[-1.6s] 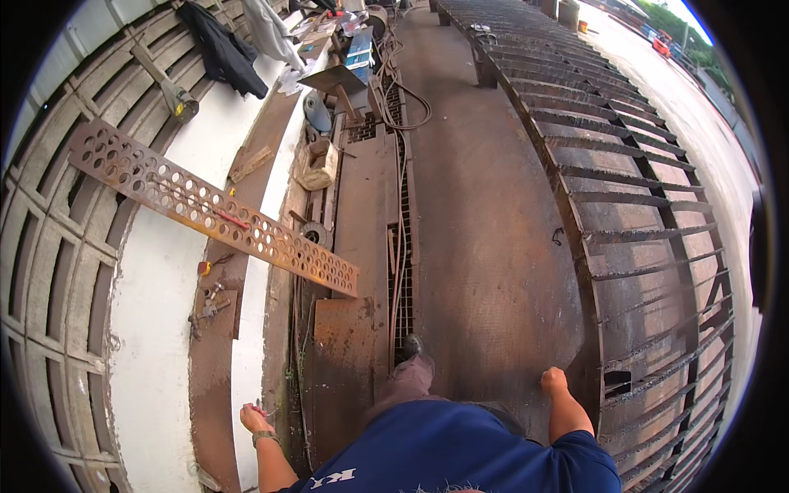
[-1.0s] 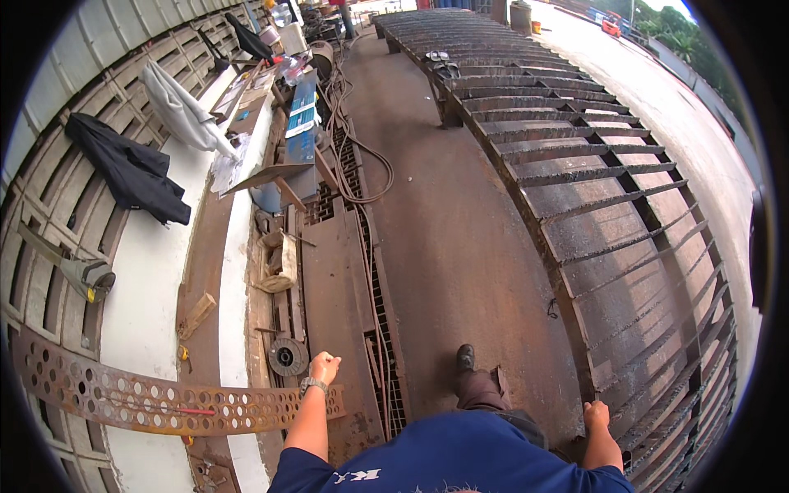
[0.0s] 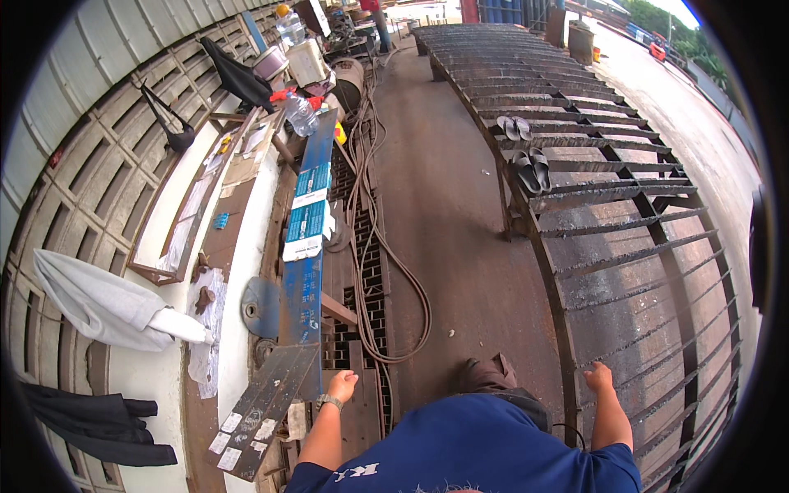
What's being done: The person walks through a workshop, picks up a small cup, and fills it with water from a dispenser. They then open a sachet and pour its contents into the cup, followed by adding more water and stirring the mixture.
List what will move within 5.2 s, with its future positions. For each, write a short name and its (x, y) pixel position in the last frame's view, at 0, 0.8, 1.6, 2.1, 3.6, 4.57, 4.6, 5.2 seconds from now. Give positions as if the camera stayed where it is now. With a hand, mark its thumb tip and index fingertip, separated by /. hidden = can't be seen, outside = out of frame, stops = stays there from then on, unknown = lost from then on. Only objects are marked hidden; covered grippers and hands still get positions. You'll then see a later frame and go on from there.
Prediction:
left hand: (357, 375)/(352, 372) (364, 232)/(355, 244) (388, 117)/(384, 124) (374, 69)/(373, 70) (375, 44)/(375, 47) (385, 38)/(385, 39) (385, 38)/(386, 39) (386, 29)/(386, 29)
right hand: (585, 376)/(594, 364) (472, 141)/(477, 137) (461, 70)/(466, 68) (458, 57)/(465, 55) (413, 25)/(416, 25) (362, 25)/(359, 25) (359, 25)/(357, 25) (347, 25)/(342, 25)

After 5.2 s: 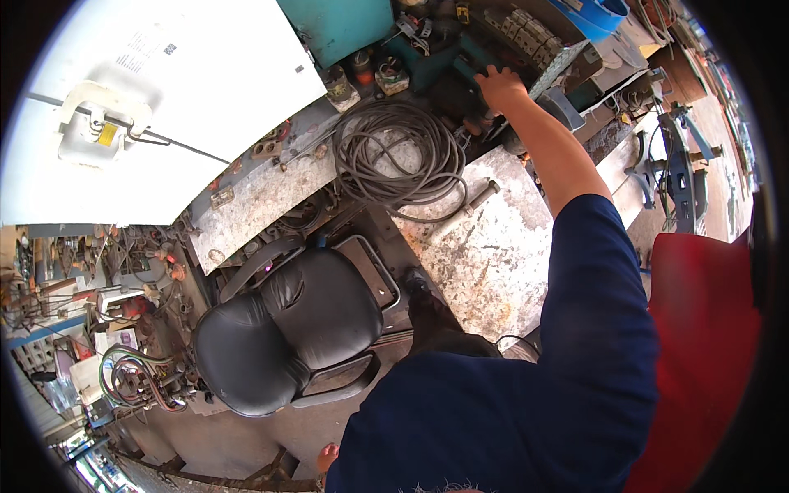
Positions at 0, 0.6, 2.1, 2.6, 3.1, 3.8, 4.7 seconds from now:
dark green tumbler cup: (491, 96) (457, 96) outside outside (164, 490) (128, 457) (123, 409)
round translucent cup lid: hidden hidden outside outside (168, 486) (133, 461) (119, 436)
left hand: (342, 445)/(337, 441) (350, 439)/(347, 437) outside outside (170, 485)/(166, 482) (135, 459)/(132, 451) (130, 432)/(130, 426)
right hand: (499, 112)/(481, 78) (464, 111)/(451, 69) outside (214, 491)/(201, 492) (175, 477)/(164, 477) (138, 448)/(127, 444) (129, 406)/(134, 398)

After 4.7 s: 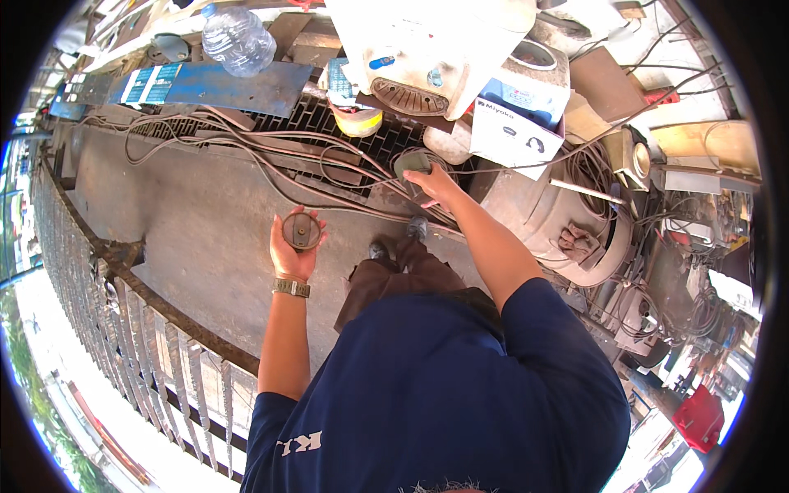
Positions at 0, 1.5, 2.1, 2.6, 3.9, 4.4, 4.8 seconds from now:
dark green tumbler cup: (413, 169) (395, 97) (390, 94) (396, 134) (386, 146) (424, 112) (427, 105)
round translucent cup lid: (301, 230) hidden hidden (299, 160) (307, 200) (397, 122) hidden
left hand: (277, 216)/(303, 206) (386, 116)/(372, 78) (382, 111)/(378, 79) (304, 154)/(308, 155) (307, 191)/(314, 193) (410, 126)/(405, 102) (426, 92)/(413, 116)
right hand: (404, 172)/(419, 171) (379, 111)/(410, 89) (376, 107)/(408, 86) (383, 156)/(412, 130) (383, 151)/(386, 144) (408, 124)/(445, 109) (408, 114)/(445, 103)

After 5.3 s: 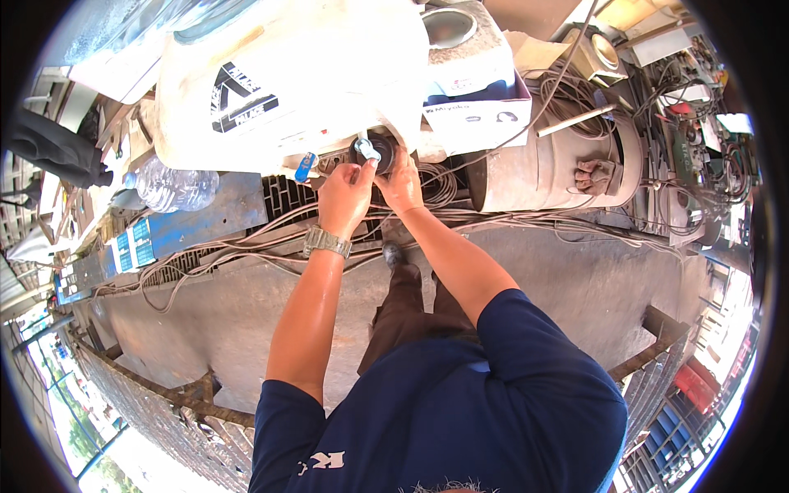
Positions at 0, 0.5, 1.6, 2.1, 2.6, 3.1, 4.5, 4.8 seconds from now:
dark green tumbler cup: (376, 153) (376, 157) (374, 155) (375, 155) (380, 156) (459, 238) (404, 298) (404, 315)
round translucent cup lid: hidden hidden hidden hidden hidden (454, 233) (390, 299) (359, 274)
left hand: (373, 162)/(359, 175) (366, 161)/(346, 167) (366, 162)/(345, 162) (363, 159)/(346, 157) (375, 163)/(377, 158) (476, 250)/(473, 222) (365, 293)/(367, 273) (332, 264)/(350, 252)
right hand: (372, 176)/(397, 144) (372, 184)/(399, 155) (356, 173)/(390, 135) (354, 175)/(388, 134) (360, 177)/(386, 139) (436, 252)/(462, 211) (405, 324)/(401, 265) (416, 338)/(402, 289)

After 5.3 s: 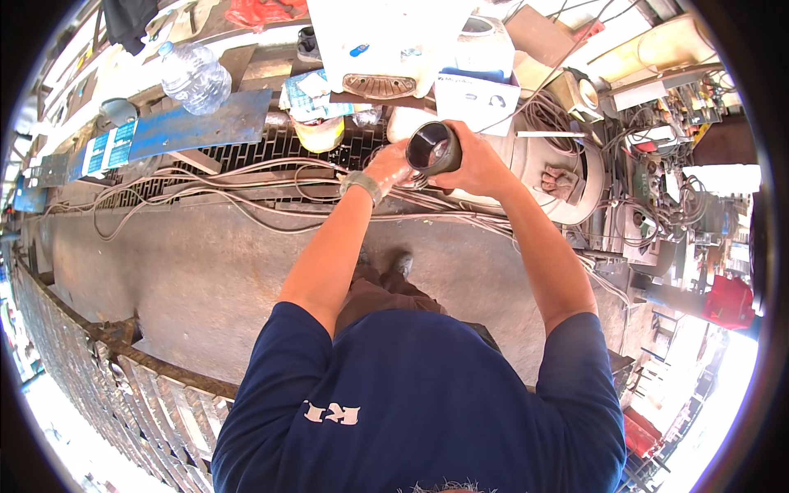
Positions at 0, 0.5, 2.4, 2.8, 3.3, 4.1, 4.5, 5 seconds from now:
dark green tumbler cup: (434, 149) (418, 146) (408, 104) (392, 91) stops
round translucent cup lid: (375, 161) (387, 169) (339, 111) (357, 114) (401, 96) (389, 98) (393, 93) (394, 90)
left hand: (423, 154)/(423, 154) (368, 148)/(396, 147) (352, 105)/(342, 103) (360, 106)/(361, 100) (401, 107)/(415, 66) (391, 106)/(401, 75) (399, 100)/(403, 72) (402, 95)/(406, 73)
right hand: (435, 180)/(441, 128) (400, 174)/(439, 120) (392, 117)/(425, 97) (380, 105)/(410, 80) (383, 95)/(411, 80) stops

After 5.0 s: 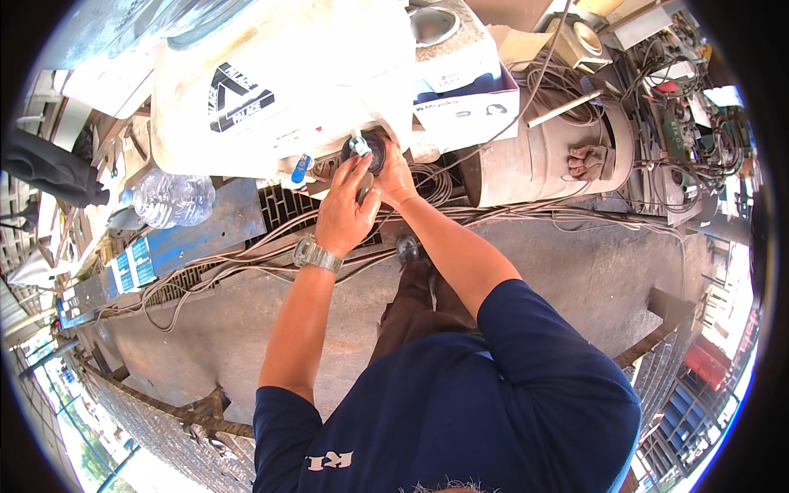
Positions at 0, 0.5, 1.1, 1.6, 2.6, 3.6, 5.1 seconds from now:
dark green tumbler cup: (367, 152) (368, 151) (372, 166) (422, 211) (463, 246) (497, 208) (490, 245)
round translucent cup lid: (364, 189) (365, 183) (362, 192) (417, 209) (380, 198) (435, 201) (328, 273)
left hand: (375, 191)/(368, 157) (374, 185)/(369, 156) (379, 195)/(363, 156) (445, 220)/(434, 190) (343, 183)/(383, 163) (420, 180)/(432, 179) (342, 277)/(332, 275)
right hand: (356, 173)/(379, 135) (358, 177)/(380, 137) (358, 188)/(377, 146) (408, 242)/(423, 188) (456, 276)/(458, 197) (495, 245)/(497, 164) (499, 266)/(490, 210)

